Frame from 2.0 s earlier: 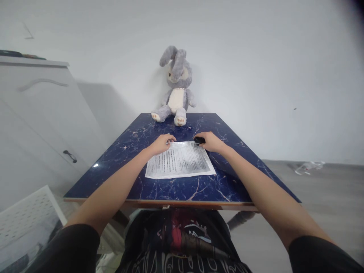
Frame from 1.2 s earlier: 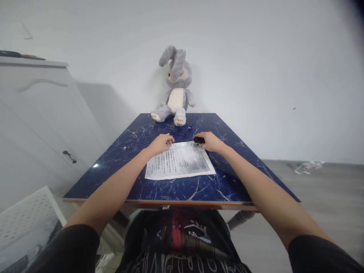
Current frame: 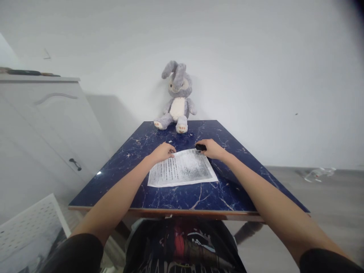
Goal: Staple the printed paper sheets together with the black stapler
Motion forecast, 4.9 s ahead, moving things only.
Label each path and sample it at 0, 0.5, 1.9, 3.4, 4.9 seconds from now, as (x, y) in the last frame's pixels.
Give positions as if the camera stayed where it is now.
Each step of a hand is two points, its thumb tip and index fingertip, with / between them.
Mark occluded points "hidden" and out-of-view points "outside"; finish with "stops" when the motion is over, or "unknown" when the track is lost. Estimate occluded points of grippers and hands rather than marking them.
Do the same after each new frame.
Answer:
left hand: (173, 157)/(176, 154) (172, 155)/(175, 155) (179, 160)/(181, 153) (181, 162)/(185, 154) (182, 163)/(186, 158)
right hand: (203, 151)/(195, 147) (203, 151)/(195, 147) (196, 144)/(198, 151) stops

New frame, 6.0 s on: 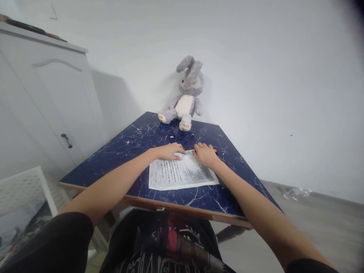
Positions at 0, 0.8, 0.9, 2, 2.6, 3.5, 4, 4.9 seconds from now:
black stapler: (202, 153) (201, 150) (203, 149) (203, 151) (206, 153) (214, 152) (215, 141) (196, 155)
left hand: (182, 159)/(186, 155) (182, 159)/(186, 155) (181, 159)/(186, 155) (181, 159)/(186, 156) (181, 159)/(186, 156) (179, 156)/(185, 155) (183, 161)/(188, 154) (180, 136)/(184, 145)
right hand: (193, 151)/(196, 150) (195, 148)/(197, 148) (196, 148)/(199, 148) (197, 144)/(198, 150) (195, 149)/(197, 152) (206, 147)/(209, 145) (209, 140)/(213, 140) (205, 161)/(196, 153)

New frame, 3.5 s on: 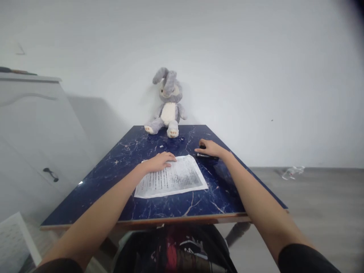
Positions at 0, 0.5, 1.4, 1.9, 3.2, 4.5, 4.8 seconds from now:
black stapler: (205, 152) (203, 142) (187, 160) stops
left hand: (171, 164)/(177, 162) (176, 169)/(180, 161) (168, 145)/(175, 152) (167, 144)/(173, 152) (162, 152)/(166, 152) (172, 157)/(171, 156) (171, 157)/(172, 156)
right hand: (196, 150)/(199, 147) (197, 142)/(201, 142) (196, 165)/(187, 158) (187, 166)/(182, 160) (184, 164)/(179, 158) stops

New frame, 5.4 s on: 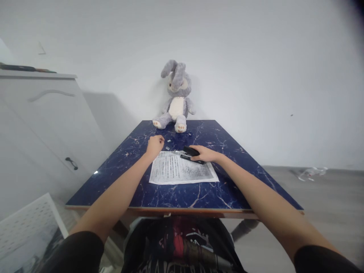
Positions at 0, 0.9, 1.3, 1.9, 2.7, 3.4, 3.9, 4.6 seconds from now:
small strip of staples: (167, 148) (169, 147) (178, 140) hidden hidden hidden hidden hidden
left hand: (161, 143)/(165, 142) (169, 146)/(171, 144) (176, 141)/(177, 139) (178, 150)/(182, 146) (179, 153)/(182, 152) stops

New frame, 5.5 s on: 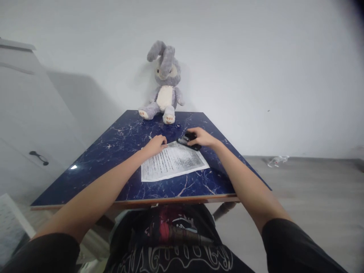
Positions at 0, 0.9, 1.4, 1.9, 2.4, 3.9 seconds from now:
black stapler: (190, 140) (204, 141) (202, 144) (199, 145) (199, 145) (203, 139)
right hand: (189, 143)/(188, 139) (204, 144)/(199, 141) (201, 148)/(197, 146) (197, 149)/(194, 145) (188, 130)/(191, 139) (202, 142)/(200, 140)

